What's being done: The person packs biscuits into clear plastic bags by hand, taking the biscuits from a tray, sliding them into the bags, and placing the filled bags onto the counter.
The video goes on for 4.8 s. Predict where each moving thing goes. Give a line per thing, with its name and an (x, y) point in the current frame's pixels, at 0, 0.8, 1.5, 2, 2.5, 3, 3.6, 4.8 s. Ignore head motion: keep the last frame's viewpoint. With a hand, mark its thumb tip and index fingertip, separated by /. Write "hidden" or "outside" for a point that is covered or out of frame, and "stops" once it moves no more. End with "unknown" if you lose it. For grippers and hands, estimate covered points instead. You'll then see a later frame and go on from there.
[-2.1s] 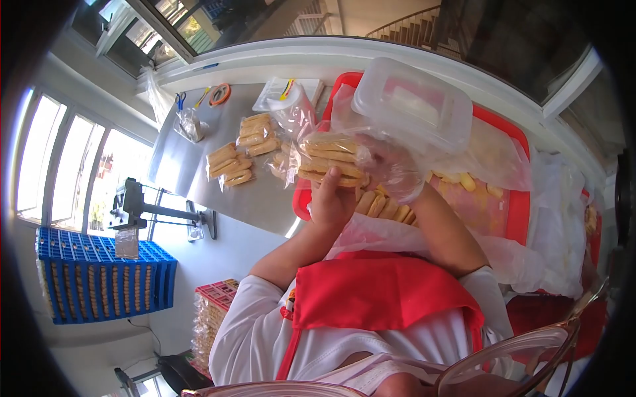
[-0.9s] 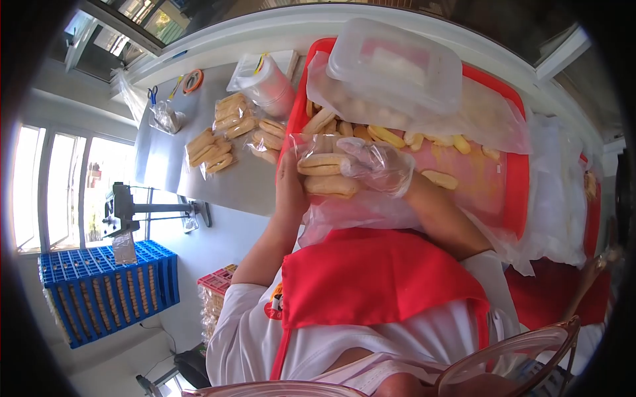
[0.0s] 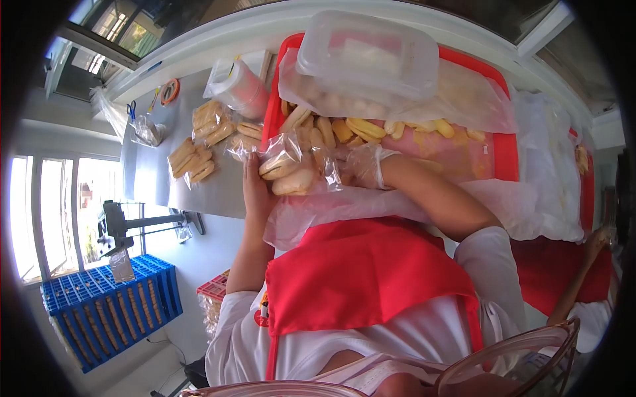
clear plastic biscuit bag: (293, 166) (291, 165) (290, 165) (291, 164) (291, 161) (297, 155) (304, 162) (341, 198)
small stack of biscuits: hidden (365, 142) (375, 143) (376, 144) (381, 126) (353, 134) (332, 135) (324, 185)
left hand: (252, 156)/(265, 152) (250, 156)/(261, 153) (249, 156)/(261, 152) (248, 157)/(259, 153) (246, 158)/(260, 160) (249, 161)/(265, 155) (255, 151)/(279, 148) (309, 168)/(313, 165)
right hand: (345, 189)/(324, 168) (370, 155)/(366, 140) (388, 147)/(375, 124) (391, 153)/(383, 129) (392, 139)/(392, 118) (387, 136)/(372, 118) (365, 137)/(357, 123) (329, 157)/(325, 148)

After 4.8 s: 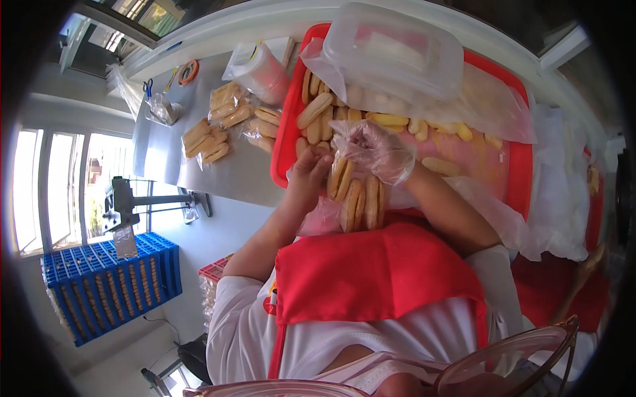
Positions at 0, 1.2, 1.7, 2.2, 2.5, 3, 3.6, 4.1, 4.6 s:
clear plastic biscuit bag: (357, 191) (347, 200) (349, 194) (348, 191) (348, 194) (342, 180) (336, 165) (328, 159) (211, 133)
small stack of biscuits: (341, 176) (328, 205) (333, 182) (333, 173) (334, 178) (336, 160) (327, 144) (321, 139) (194, 129)
left hand: (326, 157)/(331, 156) (326, 146)/(332, 145) (346, 210)/(328, 152) (338, 199)/(327, 153) (338, 198)/(332, 170) (331, 191)/(304, 157) (324, 168)/(293, 136) (319, 168)/(287, 136) (193, 151)/(187, 139)
right hand: (348, 148)/(345, 139) (342, 187)/(338, 177) (351, 196)/(335, 160) (350, 182)/(347, 150) (359, 181)/(351, 159) (372, 160)/(365, 147) (368, 140)/(362, 132) (365, 136)/(355, 131) (366, 129)/(359, 122)

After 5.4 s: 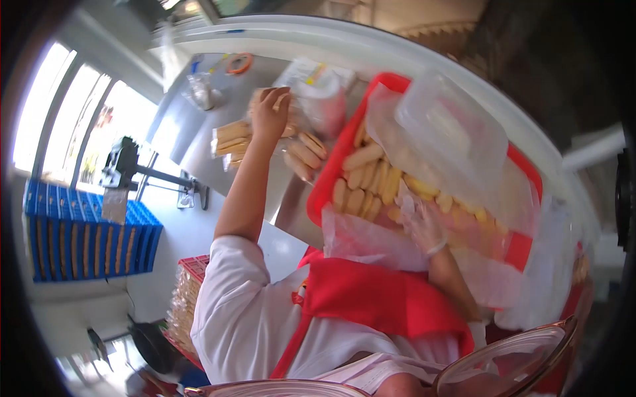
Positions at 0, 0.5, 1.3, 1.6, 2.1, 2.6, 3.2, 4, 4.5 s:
clear plastic biscuit bag: hidden hidden hidden hidden hidden (472, 257) (447, 244) (405, 216) (398, 237)
left hand: (289, 99)/(287, 88) (362, 255)/(373, 246) outside outside (497, 254)/(500, 249) (489, 256)/(488, 253) (452, 225)/(451, 227) (404, 189)/(398, 188) (414, 227)/(409, 227)
right hand: (403, 209)/(401, 200) (430, 247)/(422, 241) (454, 277)/(454, 273) (455, 266)/(451, 265) (440, 269)/(440, 258) (461, 281)/(459, 284) (474, 230)/(500, 216) (447, 217)/(454, 207) (399, 232)/(409, 222)

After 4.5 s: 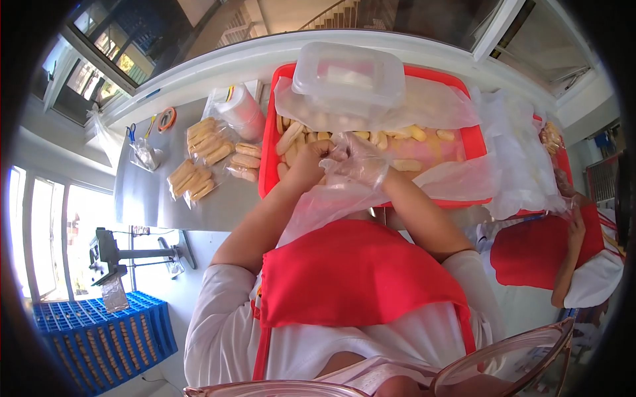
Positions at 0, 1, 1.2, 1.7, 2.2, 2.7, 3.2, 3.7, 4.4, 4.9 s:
clear plastic biscuit bag: (333, 171) (305, 161) (302, 158) (300, 155) (300, 154) (297, 154) (297, 154) (297, 153) (323, 153) (319, 139)
small stack of biscuits: hidden hidden hidden hidden hidden (362, 177) (368, 181) (366, 185) (351, 154) (323, 150)
left hand: (341, 156)/(339, 160) (294, 163)/(294, 162) (292, 159)/(292, 158) (290, 160)/(289, 158) (287, 160)/(286, 157) (285, 161)/(285, 158) (284, 157)/(284, 155) (286, 158)/(285, 157) (331, 134)/(331, 135) (351, 163)/(351, 157)
right hand: (327, 163)/(335, 155) (371, 165)/(376, 161) (370, 172)/(377, 162) (376, 168)/(378, 164) (360, 177)/(359, 158) (367, 171)/(368, 163) (380, 184)/(361, 170) (378, 185)/(370, 181) (366, 166)/(365, 155) (343, 171)/(337, 159)

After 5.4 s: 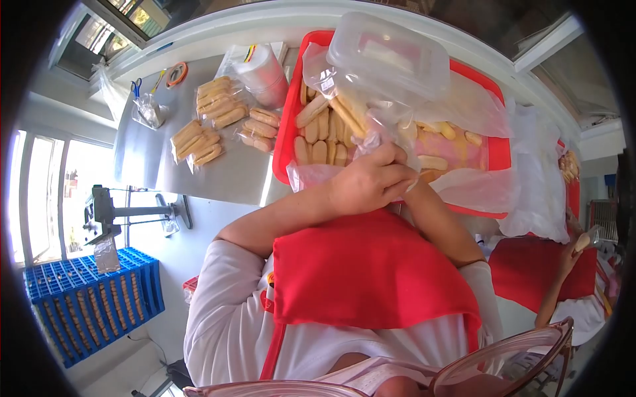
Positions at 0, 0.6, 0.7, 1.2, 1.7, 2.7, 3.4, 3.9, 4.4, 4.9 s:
clear plastic biscuit bag: (343, 104) (345, 139) (338, 138) (341, 140) (341, 139) (340, 116) (355, 121) (357, 131) (357, 142) (324, 131)
small stack of biscuits: (349, 113) (327, 129) (328, 138) (330, 145) (330, 143) (326, 128) (345, 137) (351, 145) (349, 161) (318, 148)
small stack of biscuits: (431, 163) (431, 163) (431, 163) (431, 160) (416, 170) (405, 161) (360, 116) (357, 126) (344, 138) (304, 124)
left hand: (405, 183)/(412, 171) (330, 123)/(342, 112) (320, 123)/(334, 116) (316, 125)/(332, 119) (315, 124)/(332, 116) (310, 113)/(327, 105) (341, 120)/(344, 108) (336, 128)/(350, 113) (312, 122)/(332, 122) (281, 117)/(304, 107)
right hand: (366, 141)/(364, 124) (351, 170)/(345, 151) (381, 180)/(370, 165) (434, 163)/(431, 153) (424, 182)/(412, 161) (418, 176)/(421, 155) (386, 147)/(392, 132) (386, 151)/(388, 127) (409, 137)/(405, 128) (402, 139)/(399, 123)

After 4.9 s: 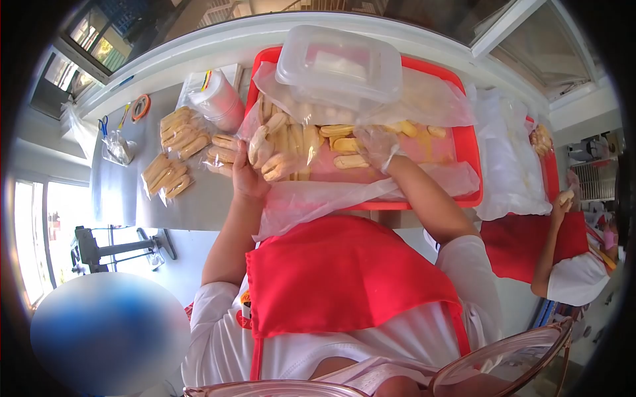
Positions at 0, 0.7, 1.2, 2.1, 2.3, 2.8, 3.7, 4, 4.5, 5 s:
clear plastic biscuit bag: (281, 151) (282, 147) (300, 155) (306, 169) (308, 168) (318, 171) (301, 185) (296, 185) (305, 187) (306, 188)
small stack of biscuits: (277, 168) (278, 168) (301, 169) (304, 181) (306, 180) (323, 185) (313, 199) (310, 200) (324, 201) (325, 202)
small stack of biscuits: (261, 147) (266, 143) (293, 150) (302, 164) (304, 162) (310, 169) (293, 192) (290, 195) (303, 199) (303, 200)
small stack of biscuits: (348, 146) (348, 147) (378, 122) (349, 153) (349, 151) (333, 138) (297, 150) (288, 160) (290, 172) (292, 172)
left hand: (238, 143)/(258, 130) (244, 139)/(268, 127) (256, 146)/(269, 137) (271, 146)/(287, 142) (270, 146)/(286, 140) (288, 163)/(295, 137) (285, 153)/(297, 153) (274, 152)/(280, 155) (279, 158)/(287, 145) (281, 173)/(289, 143)
right hand: (361, 145)/(357, 129) (360, 149)/(348, 135) (388, 134)/(383, 120) (370, 158)/(365, 144) (372, 157)/(365, 142) (360, 134)/(358, 126) (303, 148)/(309, 129) (283, 155)/(289, 135) (294, 152)/(286, 143) (298, 141)/(288, 142)

